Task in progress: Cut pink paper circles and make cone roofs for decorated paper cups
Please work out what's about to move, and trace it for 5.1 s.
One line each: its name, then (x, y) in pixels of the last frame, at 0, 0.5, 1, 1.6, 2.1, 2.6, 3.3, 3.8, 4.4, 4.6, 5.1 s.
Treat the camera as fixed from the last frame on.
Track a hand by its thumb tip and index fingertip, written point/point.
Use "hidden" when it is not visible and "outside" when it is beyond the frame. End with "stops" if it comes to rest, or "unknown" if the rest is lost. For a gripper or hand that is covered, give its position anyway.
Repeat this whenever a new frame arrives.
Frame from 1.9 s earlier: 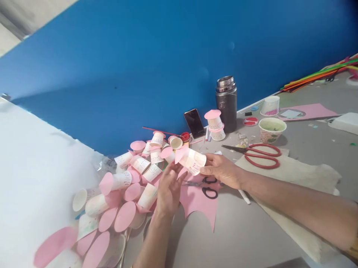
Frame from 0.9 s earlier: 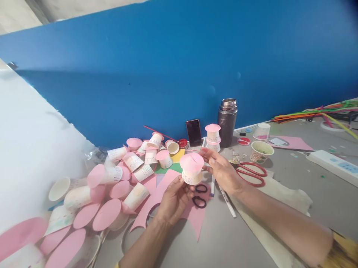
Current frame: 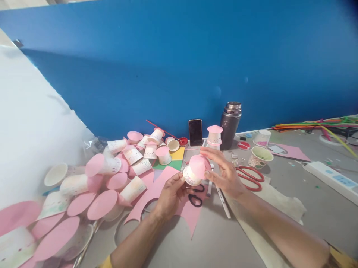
decorated paper cup with pink cone roof: (196, 170) (197, 172) (200, 179) (199, 178) (193, 173) (197, 173) (198, 173) (191, 168) (184, 162) (185, 164) (182, 174)
left hand: (189, 176)/(190, 181) (188, 176)/(190, 180) (190, 180)/(191, 185) (189, 180)/(192, 184) (188, 178)/(194, 179) (190, 178)/(191, 181) (189, 178)/(191, 181) (186, 176)/(190, 177) (181, 174)/(185, 174) (182, 175)/(187, 175) (169, 166)/(167, 156)
right hand: (202, 172)/(200, 154) (199, 173)/(195, 157) (211, 169)/(201, 158) (204, 180)/(196, 167) (212, 163)/(203, 152) (201, 174)/(199, 159) (198, 177)/(196, 160) (206, 158)/(204, 155) (196, 173)/(196, 176) (196, 175)/(197, 178) (193, 178)/(199, 183)

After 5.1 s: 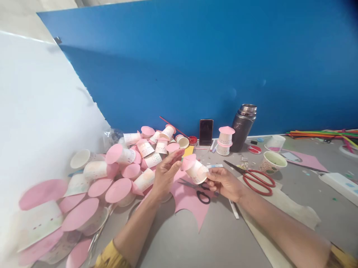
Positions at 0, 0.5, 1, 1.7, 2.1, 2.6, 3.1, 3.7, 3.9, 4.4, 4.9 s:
decorated paper cup with pink cone roof: (195, 169) (195, 169) (197, 169) (199, 168) (200, 169) (200, 171) (200, 165) (205, 155) (205, 155) (198, 158) (180, 148)
left hand: (183, 160)/(181, 150) (187, 163)/(186, 153) (189, 167)/(189, 156) (186, 165)/(188, 155) (191, 169)/(191, 155) (192, 170)/(191, 158) (186, 163)/(185, 153) (192, 166)/(192, 161) (202, 176)/(198, 174) (188, 167)/(185, 173) (184, 163)/(178, 168)
right hand: (206, 174)/(210, 180) (205, 175)/(209, 181) (204, 177)/(211, 182) (209, 172)/(213, 179) (211, 172)/(214, 179) (211, 173)/(215, 179) (212, 169)/(214, 175) (213, 163)/(214, 169) (212, 164)/(211, 169) (204, 175)/(202, 181) (200, 183)/(202, 189)

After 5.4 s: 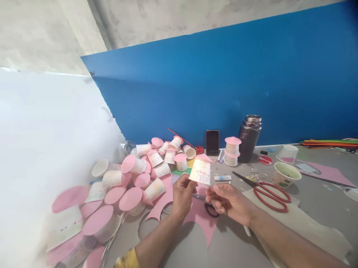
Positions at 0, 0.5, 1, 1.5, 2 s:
decorated paper cup with pink cone roof: (201, 170) (210, 168) (206, 167) (176, 149) (185, 158)
left hand: (198, 180)/(195, 185) (206, 190)/(206, 184) (202, 175)/(199, 180) (178, 161)/(173, 163) (178, 164)/(176, 173)
right hand: (213, 187)/(208, 196) (216, 181)/(215, 188) (213, 176)/(211, 185) (213, 175)/(215, 188) (216, 179)/(216, 189)

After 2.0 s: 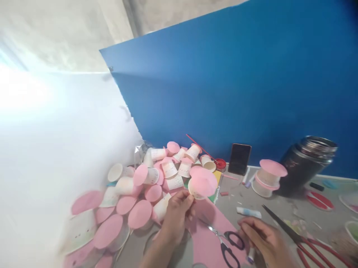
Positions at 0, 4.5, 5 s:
decorated paper cup with pink cone roof: (202, 183) (178, 150) (178, 150)
left hand: (193, 193)/(190, 199) (141, 147)/(139, 143) (142, 145)/(141, 141)

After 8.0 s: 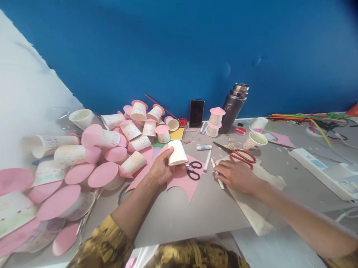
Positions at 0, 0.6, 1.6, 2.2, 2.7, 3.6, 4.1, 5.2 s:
white marker pen: (217, 173) (217, 178) (207, 162) (204, 164) (205, 162) (206, 160) (205, 164) (206, 164)
right hand: (218, 171)/(218, 172) (219, 174)/(215, 177) (198, 164)/(198, 163) (195, 166)/(195, 165) (197, 164)/(196, 162) (197, 162)/(197, 160) (196, 165)/(196, 164) (196, 165)/(196, 164)

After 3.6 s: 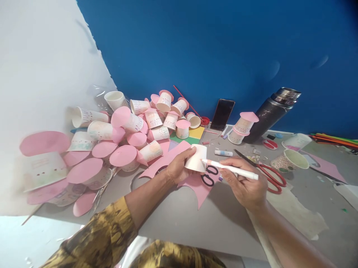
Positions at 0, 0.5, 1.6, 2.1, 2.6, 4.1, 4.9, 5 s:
white marker pen: (230, 169) (229, 173) (230, 174) (230, 173) (229, 172) (234, 174) (232, 177) (231, 177)

